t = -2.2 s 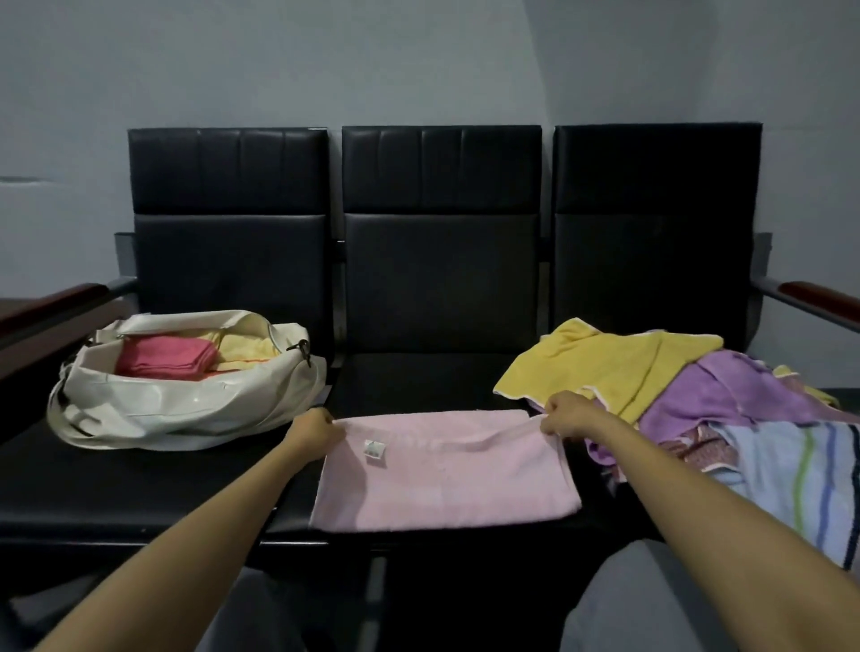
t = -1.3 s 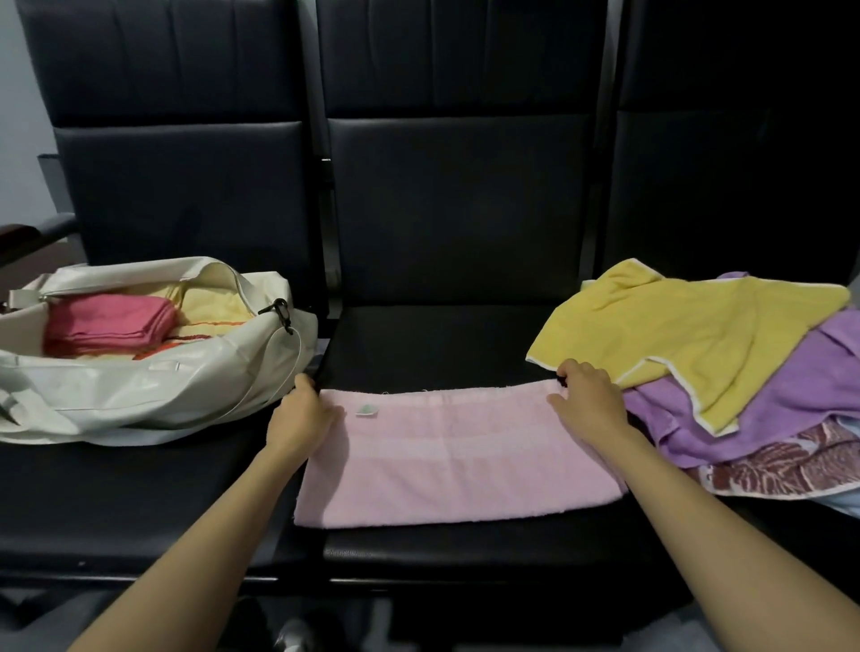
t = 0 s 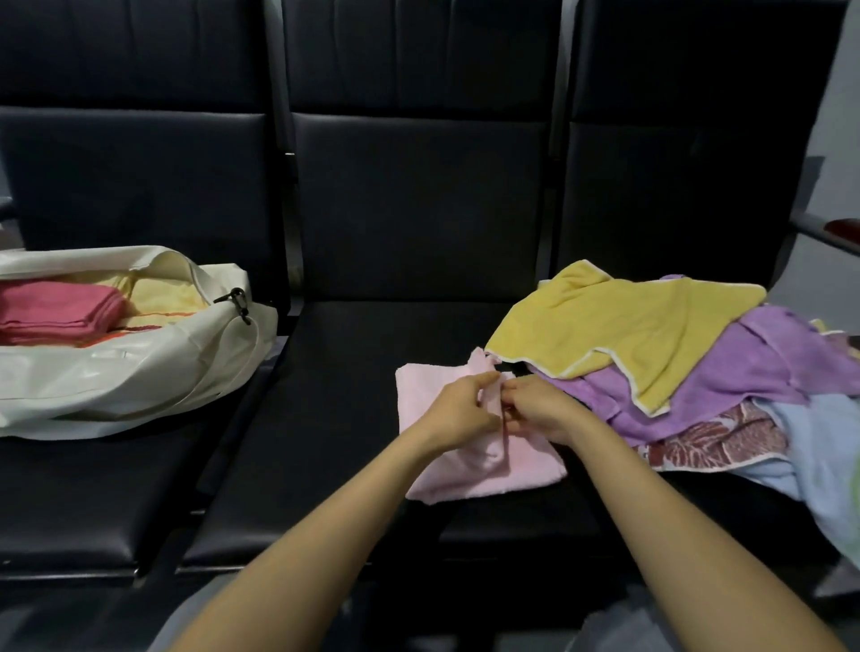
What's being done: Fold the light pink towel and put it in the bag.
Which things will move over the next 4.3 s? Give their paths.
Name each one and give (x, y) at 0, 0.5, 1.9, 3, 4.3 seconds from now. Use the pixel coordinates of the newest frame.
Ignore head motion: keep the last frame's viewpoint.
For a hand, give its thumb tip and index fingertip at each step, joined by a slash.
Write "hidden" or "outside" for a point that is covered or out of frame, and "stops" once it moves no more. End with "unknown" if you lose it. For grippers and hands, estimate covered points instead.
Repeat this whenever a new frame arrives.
light pink towel: (477, 454) (492, 436) (474, 415) (420, 386) (161, 254)
left hand: (493, 418)/(498, 370) (454, 404)/(462, 381) (419, 400)/(422, 365) (368, 392)/(359, 363) (106, 269)/(88, 243)
right hand: (499, 393)/(480, 401) (512, 396)/(532, 370) (509, 402)/(505, 349) (471, 379)/(470, 350) (211, 269)/(227, 245)

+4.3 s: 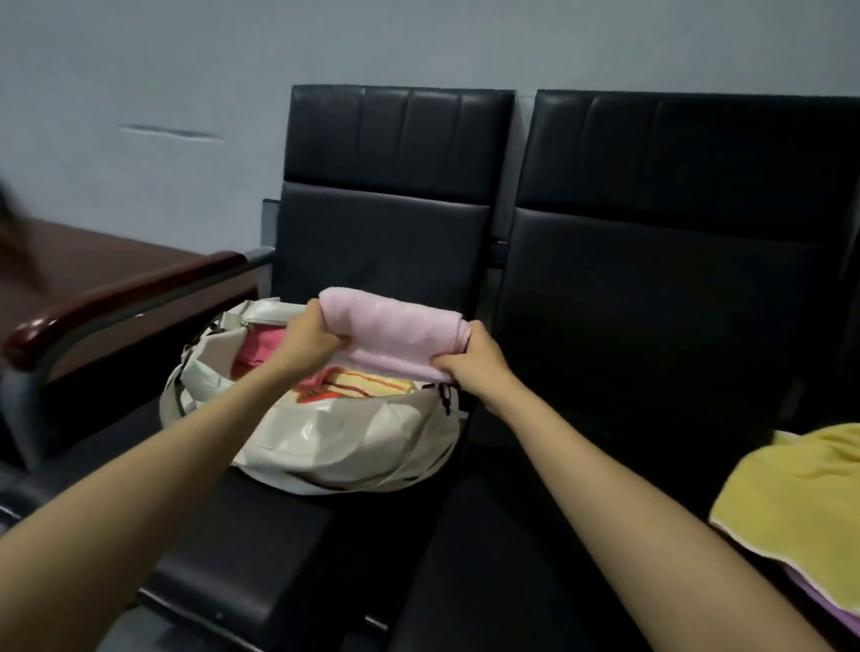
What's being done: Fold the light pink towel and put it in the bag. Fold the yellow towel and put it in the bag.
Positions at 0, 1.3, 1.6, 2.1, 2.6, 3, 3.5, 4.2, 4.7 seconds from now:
light pink towel: (394, 336) (267, 371) (262, 379) (251, 368) stops
yellow towel with white edging: (800, 504) (800, 504) (800, 504) (800, 504) (800, 504) outside outside (668, 551) (647, 566)
left hand: (352, 345)/(342, 318) (220, 359)/(220, 336) (224, 386)/(220, 384) (310, 376)/(318, 377) (621, 488)/(622, 474) (823, 600)/(818, 554) outside (492, 516)/(489, 500) outside/(663, 629)
right hand: (436, 362)/(451, 338) (288, 391)/(303, 375) (290, 380)/(280, 354) (359, 387)/(356, 383) (756, 524)/(748, 506) outside outside (626, 608)/(606, 606) (754, 626)/(710, 587)

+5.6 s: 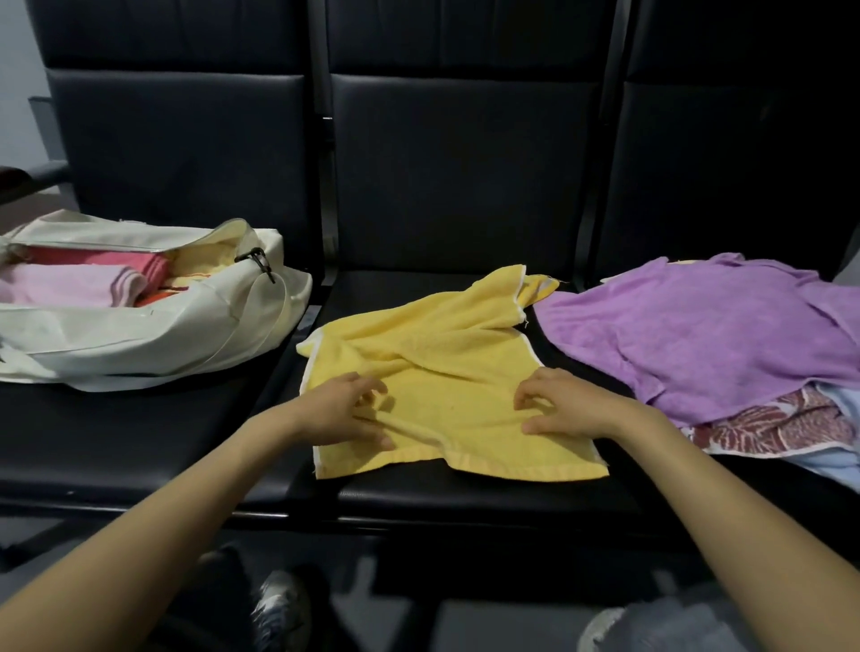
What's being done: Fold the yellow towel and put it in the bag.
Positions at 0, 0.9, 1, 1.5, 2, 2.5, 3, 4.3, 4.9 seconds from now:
yellow towel with white edging: (443, 387) (448, 401) (447, 402) (447, 404) (452, 402) (467, 398) (517, 238) (487, 266) (452, 380)
left hand: (393, 439)/(390, 398) (376, 364)/(350, 386) (361, 370)/(342, 360) (337, 349)/(310, 376) (332, 319)/(320, 307) (346, 287)/(339, 255) (272, 9)/outside outside (324, 316)/(316, 312)
right hand: (516, 428)/(510, 411) (498, 383)/(520, 395) (506, 374)/(513, 358) (526, 374)/(552, 350) (567, 321)/(574, 305) (610, 288)/(609, 259) outside outside (573, 312)/(573, 310)

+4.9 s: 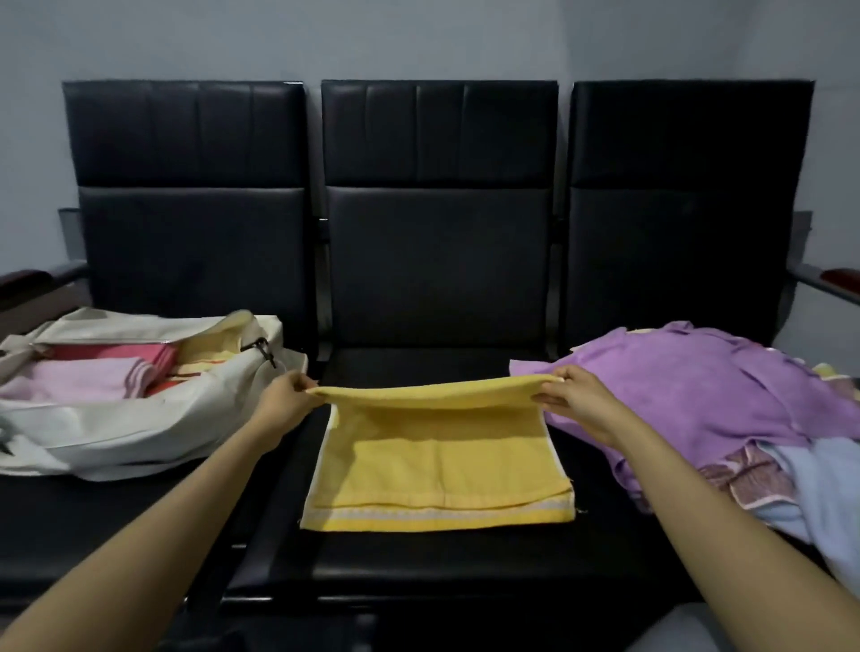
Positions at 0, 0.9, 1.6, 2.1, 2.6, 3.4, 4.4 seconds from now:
yellow towel with white edging: (438, 454) (439, 426) (439, 425) (444, 409) (451, 360) (434, 459) (424, 423)
left hand: (321, 399)/(315, 396) (341, 324)/(340, 323) (320, 321)/(314, 321) (286, 265)/(279, 255) (199, 169)/(203, 160) (314, 319)/(306, 315) (232, 245)/(244, 229)
right hand: (541, 386)/(542, 385) (545, 318)/(542, 319) (561, 339)/(551, 333) (615, 274)/(612, 259) (704, 174)/(698, 173) (562, 328)/(564, 332) (596, 291)/(584, 288)

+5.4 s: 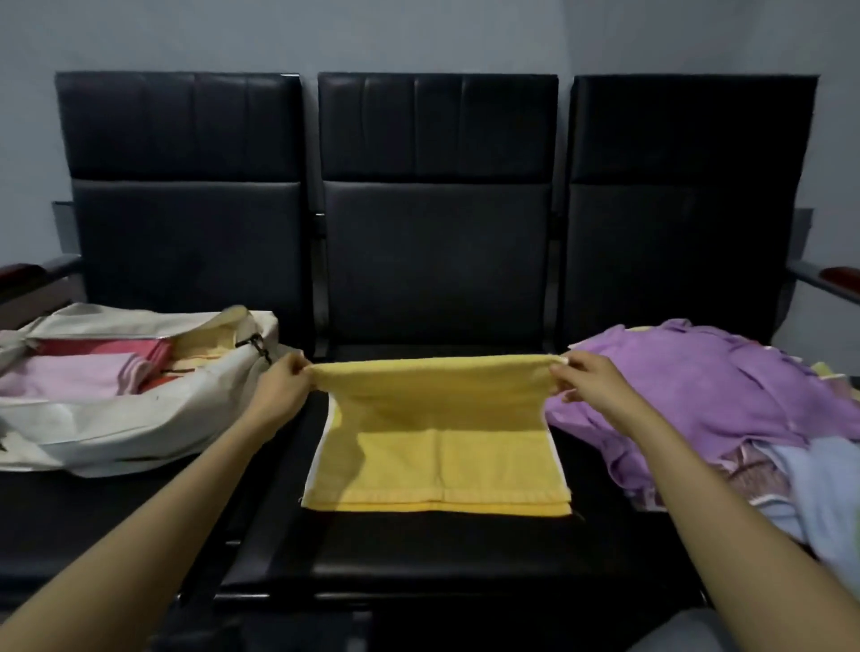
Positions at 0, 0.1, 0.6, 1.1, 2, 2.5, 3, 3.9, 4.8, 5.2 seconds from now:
yellow towel with white edging: (437, 437) (438, 453) (438, 471) (434, 470) (455, 472) (474, 459) (481, 463) (442, 425) (432, 422) (423, 408)
left hand: (311, 371)/(313, 377) (314, 415)/(317, 414) (315, 480)/(301, 485) (337, 474)/(309, 474) (456, 418)/(459, 419) (415, 418)/(417, 405) (439, 441)/(416, 449) (407, 390)/(414, 395) (403, 455)/(393, 380) (382, 442)/(372, 397)
right hand: (554, 368)/(550, 375) (553, 411)/(553, 416) (567, 462)/(568, 461) (489, 471)/(480, 453) (480, 410)/(466, 416) (513, 420)/(501, 422) (539, 432)/(540, 415) (477, 396)/(462, 401) (459, 448)/(460, 388) (464, 408)/(460, 388)

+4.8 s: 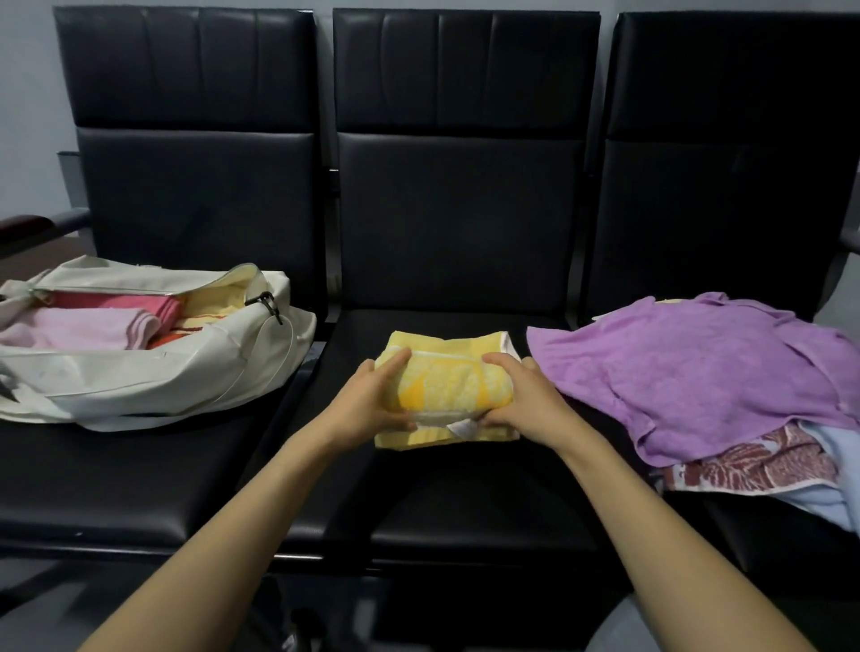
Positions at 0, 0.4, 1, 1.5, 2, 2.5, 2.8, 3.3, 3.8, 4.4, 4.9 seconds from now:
yellow towel with white edging: (449, 387) (439, 371) (347, 292) (215, 280) (187, 292) (211, 299) (211, 285) (208, 279) (207, 282) (209, 281) (197, 281)
left hand: (417, 420)/(409, 342) (396, 406)/(387, 359) (316, 297)/(297, 274) (180, 275)/(168, 271) (151, 288)/(129, 285) (176, 299)/(154, 296) (161, 283)/(161, 274) (235, 292)/(246, 266) (254, 310)/(259, 278) (209, 296)/(238, 289) (372, 328)/(382, 322)
right hand: (477, 415)/(480, 353) (484, 374)/(480, 352) (402, 302)/(401, 278) (244, 278)/(263, 279) (222, 282)/(220, 288) (249, 283)/(275, 276) (258, 274)/(283, 255) (284, 268)/(285, 266) (279, 256)/(275, 263) (278, 255)/(274, 272) (436, 324)/(430, 324)

